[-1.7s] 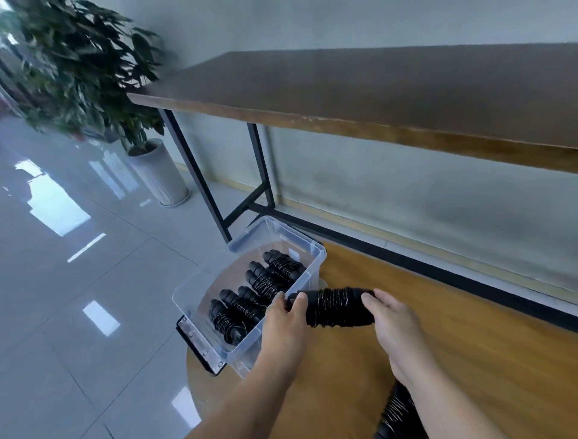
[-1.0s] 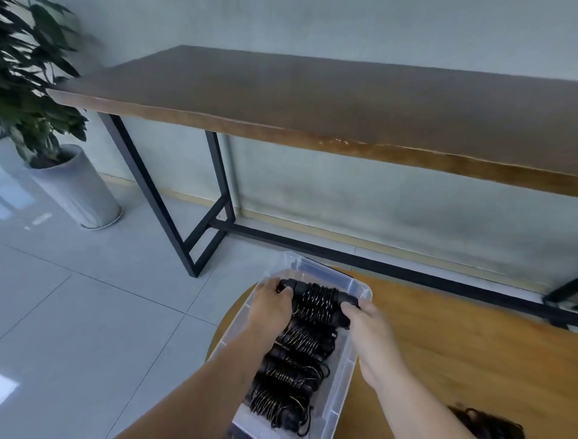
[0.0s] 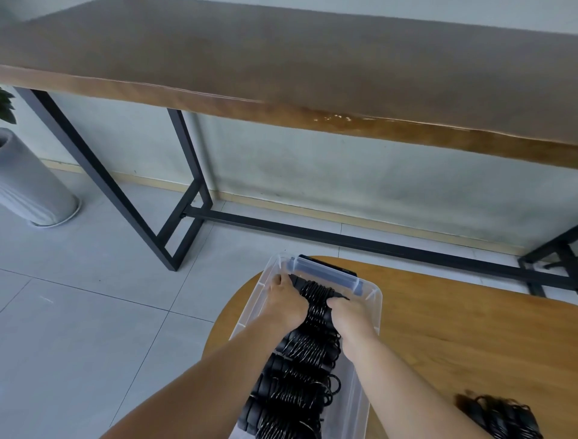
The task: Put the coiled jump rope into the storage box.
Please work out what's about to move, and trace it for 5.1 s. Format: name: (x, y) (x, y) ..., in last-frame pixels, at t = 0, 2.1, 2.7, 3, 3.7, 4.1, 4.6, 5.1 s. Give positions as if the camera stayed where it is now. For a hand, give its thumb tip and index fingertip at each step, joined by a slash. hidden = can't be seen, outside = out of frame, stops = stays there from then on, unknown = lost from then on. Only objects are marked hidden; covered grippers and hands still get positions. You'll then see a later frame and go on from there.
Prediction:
black coiled jump rope: (488, 419) outside outside (473, 434) outside outside (312, 392) (303, 348)
left hand: (291, 301)/(284, 270) outside outside outside outside outside (269, 429)/(272, 395) (266, 358)/(269, 326)
right hand: (328, 305)/(333, 298) (526, 415)/(512, 413) (488, 407)/(470, 399) (488, 404)/(463, 387) (536, 420)/(499, 392) outside (363, 399)/(361, 364) (338, 357)/(347, 348)

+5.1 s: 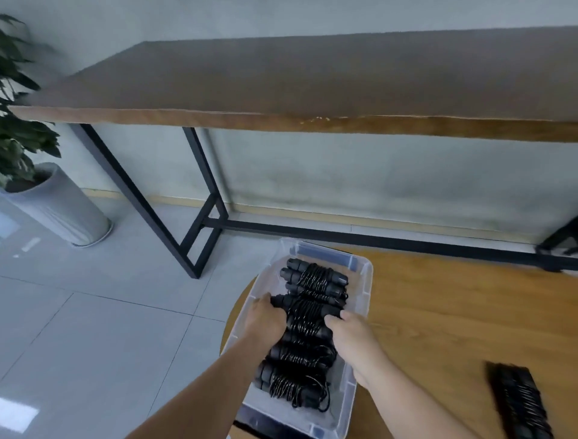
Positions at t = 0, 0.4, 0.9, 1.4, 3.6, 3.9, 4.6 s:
black coiled jump rope: (522, 404) (522, 404) (522, 404) (522, 404) hidden (504, 405) (484, 396)
left hand: (273, 317)/(275, 296) (281, 304)/(288, 293) (290, 310)/(281, 283) (287, 312)/(291, 287) unknown
right hand: (332, 312)/(342, 310) (327, 318)/(322, 318) (324, 315)/(327, 312) (327, 322)/(329, 314) outside outside (525, 370)/(502, 364)

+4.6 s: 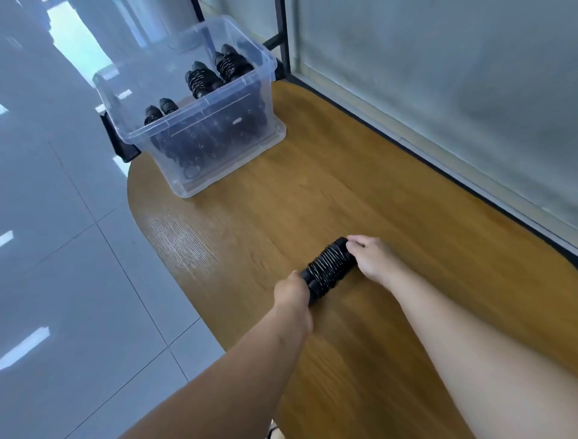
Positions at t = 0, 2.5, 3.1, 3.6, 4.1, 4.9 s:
black coiled jump rope: (329, 268) (160, 87) (170, 98) (166, 94) stops
left hand: (298, 278)/(307, 275) (142, 53)/(159, 62) (172, 74)/(175, 85) (167, 67)/(175, 84) (161, 38)/(160, 55) (117, 69)/(123, 69)
right hand: (351, 240)/(346, 236) (161, 85)/(185, 102) (167, 80)/(179, 98) (167, 88)/(170, 94) (175, 50)/(159, 60) (216, 14)/(226, 20)

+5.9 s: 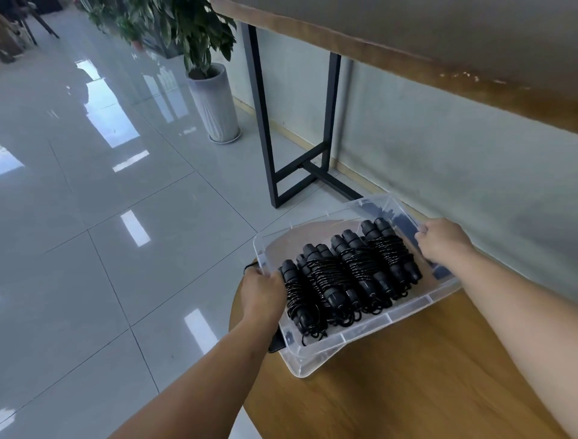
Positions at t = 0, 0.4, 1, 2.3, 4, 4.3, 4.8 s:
black coiled jump rope: (391, 250) (516, 325) outside hidden outside outside hidden
black coiled jump rope: (360, 265) (462, 316) outside hidden outside outside hidden
black coiled jump rope: (327, 280) (414, 305) (523, 434) hidden (512, 429) (512, 429) hidden
clear plastic storage box: (350, 274) (438, 311) outside outside stops
clear box lid with black handle: (321, 348) (321, 348) (321, 348) (322, 294) (492, 243) outside outside
left hand: (271, 274)/(270, 278) (350, 260)/(347, 271) (460, 341)/(463, 358) (271, 312)/(275, 323) (353, 205)/(360, 195) (439, 260)/(452, 252) (452, 359)/(485, 358)
right hand: (426, 240)/(426, 247) (567, 329)/(566, 345) outside (378, 264)/(377, 258) outside outside outside

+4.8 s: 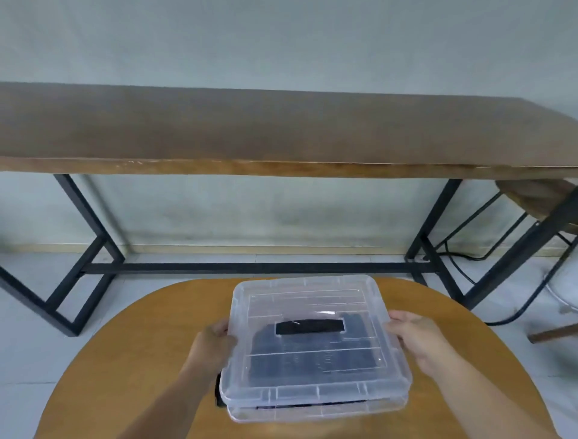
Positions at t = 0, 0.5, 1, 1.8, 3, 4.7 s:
clear box lid with black handle: (312, 335) (315, 349) stops
left hand: (229, 346)/(245, 328) (232, 355)/(243, 335) (233, 353)/(240, 331) (233, 351)/(239, 332) (236, 353)/(208, 339) (235, 354)/(228, 342)
right hand: (383, 328)/(385, 317) (387, 341)/(384, 327) (387, 342)/(378, 329) (376, 345)/(381, 354) (380, 337)/(384, 346) (384, 339)/(382, 348)

